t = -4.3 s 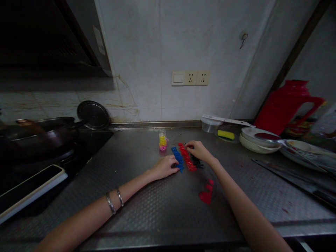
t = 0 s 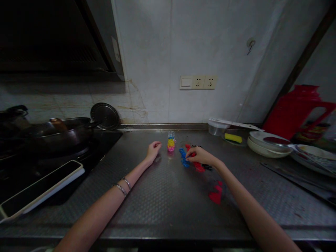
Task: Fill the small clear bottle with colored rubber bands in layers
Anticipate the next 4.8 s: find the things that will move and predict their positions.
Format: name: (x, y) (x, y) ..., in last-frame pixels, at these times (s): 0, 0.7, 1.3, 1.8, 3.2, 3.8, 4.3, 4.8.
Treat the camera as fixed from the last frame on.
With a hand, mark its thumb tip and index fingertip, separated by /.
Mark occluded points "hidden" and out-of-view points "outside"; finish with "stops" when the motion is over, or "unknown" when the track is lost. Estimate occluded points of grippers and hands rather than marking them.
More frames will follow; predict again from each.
bunch of blue rubber bands: (186, 162) (175, 128) (171, 131) (170, 133) hidden hidden hidden hidden
bunch of blue rubber bands: hidden hidden (186, 163) (186, 163) (186, 160) (184, 157) (178, 132) (172, 130)
right hand: (187, 160)/(186, 160) (176, 128)/(175, 129) (172, 130)/(170, 130) (171, 132)/(170, 131) (188, 164)/(185, 158) (186, 158)/(185, 157) (180, 133)/(179, 134) (175, 132)/(173, 133)

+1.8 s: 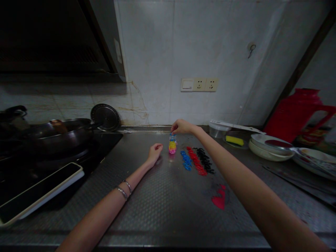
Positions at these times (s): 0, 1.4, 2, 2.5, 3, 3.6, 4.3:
bunch of blue rubber bands: (187, 166) (188, 163) (185, 160) (180, 134) (174, 133) (173, 134) (173, 136)
right hand: (173, 134)/(171, 133) (190, 167)/(187, 161) (188, 161)/(187, 159) (182, 136)/(181, 136) (177, 134)/(175, 135) (177, 134)/(171, 134) (180, 132)/(176, 133)

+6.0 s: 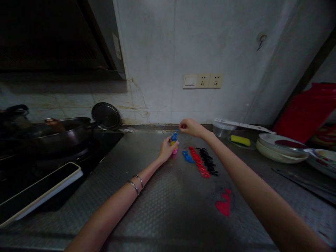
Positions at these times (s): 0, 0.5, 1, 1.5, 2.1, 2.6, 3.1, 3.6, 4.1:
bunch of blue rubber bands: (189, 159) (189, 159) (189, 159) (189, 159) (188, 157) (187, 156) (186, 151) (177, 130) (174, 135)
right hand: (182, 130)/(180, 131) (176, 132)/(176, 134) (170, 134)/(171, 138) (189, 143)/(186, 142) (193, 162)/(186, 155) (191, 159)/(188, 157) (190, 150)/(188, 150) (181, 132)/(177, 132) (178, 134)/(173, 135)

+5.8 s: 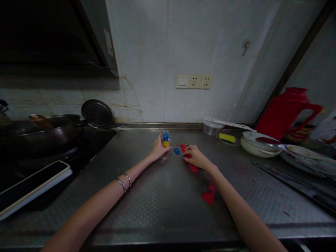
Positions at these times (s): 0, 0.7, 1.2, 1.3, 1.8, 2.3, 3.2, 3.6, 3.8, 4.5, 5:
blue rubber band: (171, 155) (169, 145) (167, 137) (164, 131) (166, 131) hidden hidden hidden hidden hidden hidden
bunch of blue rubber bands: (177, 150) (177, 150) (177, 150) (177, 150) (177, 150) (177, 150) (177, 150) (178, 152) (178, 151) (178, 150) (175, 138)
right hand: (185, 159)/(182, 157) (184, 158)/(182, 160) (183, 158)/(183, 159) (184, 157)/(183, 159) (183, 154)/(182, 155) (176, 134)/(174, 134) (190, 142)/(188, 140) (196, 148)/(192, 147) stops

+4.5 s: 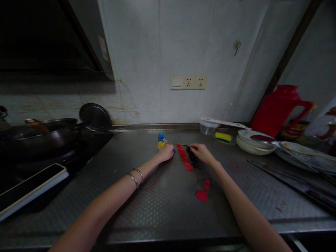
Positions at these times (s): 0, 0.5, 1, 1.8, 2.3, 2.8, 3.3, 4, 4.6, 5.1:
bunch of blue rubber bands: (174, 150) (169, 138) (160, 133) (161, 134) hidden hidden hidden hidden hidden hidden
left hand: (173, 151)/(173, 152) (169, 141)/(169, 140) (160, 131)/(161, 131) (162, 133)/(159, 135) (162, 129)/(158, 132) unknown
right hand: (191, 148)/(188, 147) (191, 149)/(188, 148) (191, 149)/(188, 148) (190, 150)/(187, 149) (191, 150)/(187, 149) (191, 150)/(187, 149) (191, 150)/(187, 149) (191, 150)/(187, 149) (190, 149)/(187, 148) (189, 162)/(185, 159)

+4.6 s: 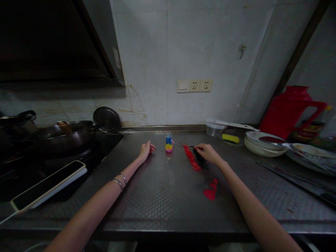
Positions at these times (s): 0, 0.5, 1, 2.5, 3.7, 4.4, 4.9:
bunch of red rubber bands: (196, 167) (196, 167) (196, 166) (191, 157) (171, 131) (168, 133) (168, 135)
left hand: (149, 141)/(155, 148) (150, 142)/(155, 149) (150, 142)/(155, 149) (150, 142)/(155, 149) (172, 142)/(171, 140) stops
right hand: (197, 150)/(194, 149) (197, 161)/(193, 158) (200, 170)/(195, 164) (193, 155)/(193, 156) (173, 130)/(172, 132) (170, 133)/(167, 133) (171, 130)/(167, 131)

